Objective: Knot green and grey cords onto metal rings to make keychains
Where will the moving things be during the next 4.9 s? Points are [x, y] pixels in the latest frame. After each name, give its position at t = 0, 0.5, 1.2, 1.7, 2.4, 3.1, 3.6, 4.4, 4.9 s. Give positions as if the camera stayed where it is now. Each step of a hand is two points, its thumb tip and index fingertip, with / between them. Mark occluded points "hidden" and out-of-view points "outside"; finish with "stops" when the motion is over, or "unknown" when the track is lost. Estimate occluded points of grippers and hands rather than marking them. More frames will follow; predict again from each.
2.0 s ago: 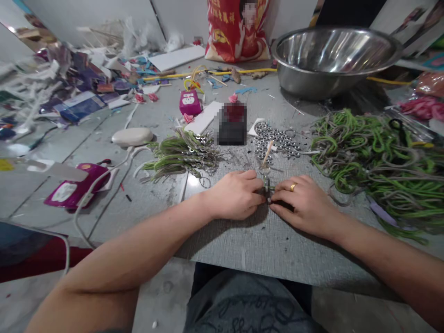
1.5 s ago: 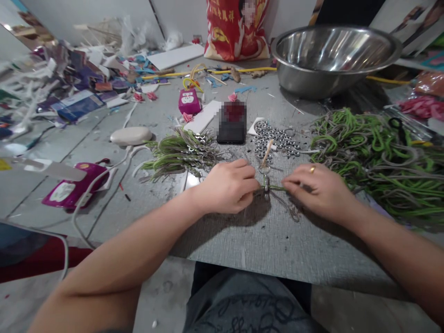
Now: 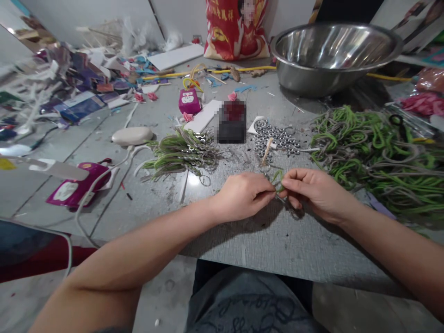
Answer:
green and grey cord keychain with metal beads: [276, 187] [274, 184] [269, 188] [268, 187] [268, 187] [266, 188] [265, 189] [264, 190] [260, 188]
left hand: [274, 193]/[272, 197] [270, 190]/[270, 195] [260, 196]/[257, 194] [260, 198]/[258, 195] [261, 195]/[258, 197] [245, 193]/[244, 197] [237, 193]/[235, 197] [237, 189]/[232, 193] [227, 186]/[225, 190]
right hand: [279, 180]/[286, 189] [279, 193]/[268, 188] [278, 195]/[275, 198] [275, 196]/[270, 197] [273, 200]/[268, 194] [271, 198]/[269, 193] [271, 197]/[270, 194] [271, 199]/[267, 192] [263, 236]/[247, 207]

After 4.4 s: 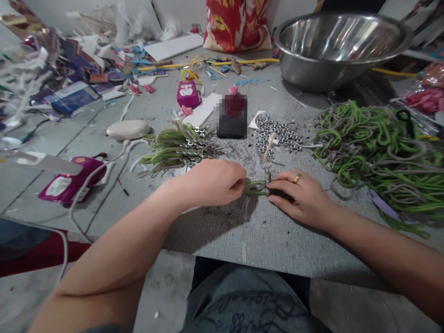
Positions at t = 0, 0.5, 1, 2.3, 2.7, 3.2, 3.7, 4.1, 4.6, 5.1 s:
green and grey cord keychain with metal beads: [265, 187] [260, 185] [262, 183] [269, 185] [274, 182] [277, 188] [268, 185] stops
left hand: [237, 185]/[233, 189] [227, 183]/[225, 187] [260, 171]/[256, 178] [269, 195]/[287, 173] [272, 189]/[281, 180] [272, 188]/[272, 195] [257, 189]/[260, 194] [259, 191]/[259, 195] [261, 190]/[261, 196] [264, 197]/[265, 192]
right hand: [272, 196]/[268, 189] [263, 233]/[247, 204] [267, 216]/[257, 197] [279, 189]/[276, 189] [282, 187]/[281, 191] [280, 188]/[282, 197] [274, 190]/[274, 193] [273, 192]/[272, 194] [271, 192]/[274, 198] [274, 192]/[275, 199]

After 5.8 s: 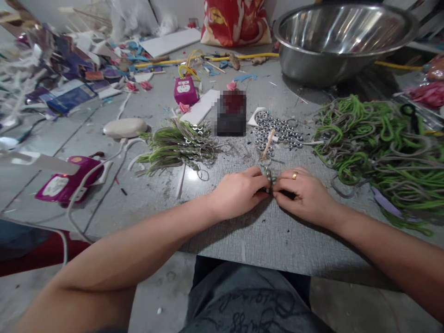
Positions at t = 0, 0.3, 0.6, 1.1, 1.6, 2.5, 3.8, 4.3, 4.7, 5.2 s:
left hand: [263, 193]/[265, 191] [263, 193]/[265, 191] [257, 195]/[255, 191] [249, 191]/[246, 195] [242, 189]/[242, 194] [236, 185]/[235, 189] [244, 166]/[250, 166] [270, 194]/[265, 189] [268, 194]/[262, 191] [265, 194]/[264, 190]
right hand: [276, 191]/[277, 198] [279, 192]/[281, 196] [273, 193]/[273, 193] [280, 190]/[279, 195] [292, 187]/[292, 193] [293, 183]/[288, 183] [287, 207]/[281, 211] [284, 198]/[282, 201] [279, 184]/[276, 187] [274, 184]/[269, 187]

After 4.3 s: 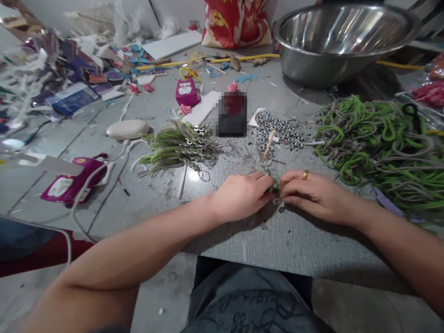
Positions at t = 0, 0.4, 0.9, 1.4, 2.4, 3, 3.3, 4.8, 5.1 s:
left hand: [271, 194]/[266, 190] [269, 194]/[262, 191] [266, 195]/[265, 191] [267, 192]/[267, 190] [277, 193]/[268, 182] [284, 210]/[267, 185] [286, 224]/[267, 187] [275, 189]/[280, 168] [271, 186]/[279, 167]
right hand: [284, 198]/[283, 202] [279, 184]/[276, 187] [275, 184]/[270, 188] [275, 189]/[275, 193] [279, 198]/[275, 181] [281, 174]/[278, 177] [281, 172]/[278, 175] [278, 182]/[278, 186] [278, 185]/[271, 172]

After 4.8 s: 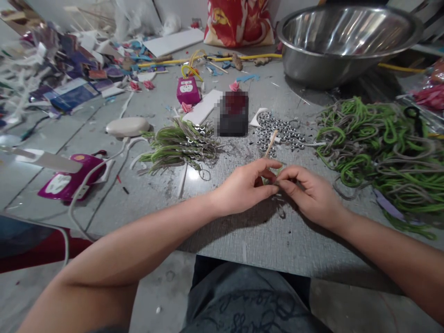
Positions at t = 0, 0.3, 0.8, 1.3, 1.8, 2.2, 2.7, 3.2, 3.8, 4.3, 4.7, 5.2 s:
left hand: [276, 189]/[281, 168] [273, 187]/[280, 167] [265, 186]/[276, 180] [271, 187]/[272, 186] [269, 181]/[271, 186] [263, 185]/[267, 189] [266, 196]/[269, 195] [266, 187]/[268, 195] [266, 188]/[266, 195] [268, 187]/[268, 195] [255, 189]/[259, 191] [260, 175]/[256, 179]
right hand: [279, 182]/[279, 186] [280, 185]/[273, 172] [278, 181]/[279, 186] [276, 181]/[278, 188] [273, 186]/[278, 187] [271, 195]/[274, 192] [275, 193]/[276, 192] [277, 199]/[274, 197] [273, 195]/[276, 191] [273, 201]/[273, 200] [275, 204]/[274, 203] [276, 224]/[275, 225]

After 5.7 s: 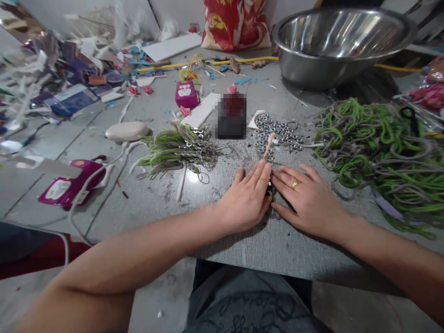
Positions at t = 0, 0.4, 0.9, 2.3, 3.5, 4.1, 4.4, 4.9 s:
left hand: [269, 195]/[270, 168] [273, 202]/[257, 167] [263, 203]/[241, 165] [253, 218]/[263, 195] [249, 187]/[250, 189] [246, 193]/[251, 188] [260, 190]/[254, 187] [252, 194]/[253, 193]
right hand: [273, 200]/[271, 177] [272, 203]/[282, 171] [275, 208]/[290, 170] [282, 220]/[273, 189] [281, 185]/[281, 189] [281, 191]/[278, 191] [277, 192]/[281, 196] [280, 190]/[273, 186]

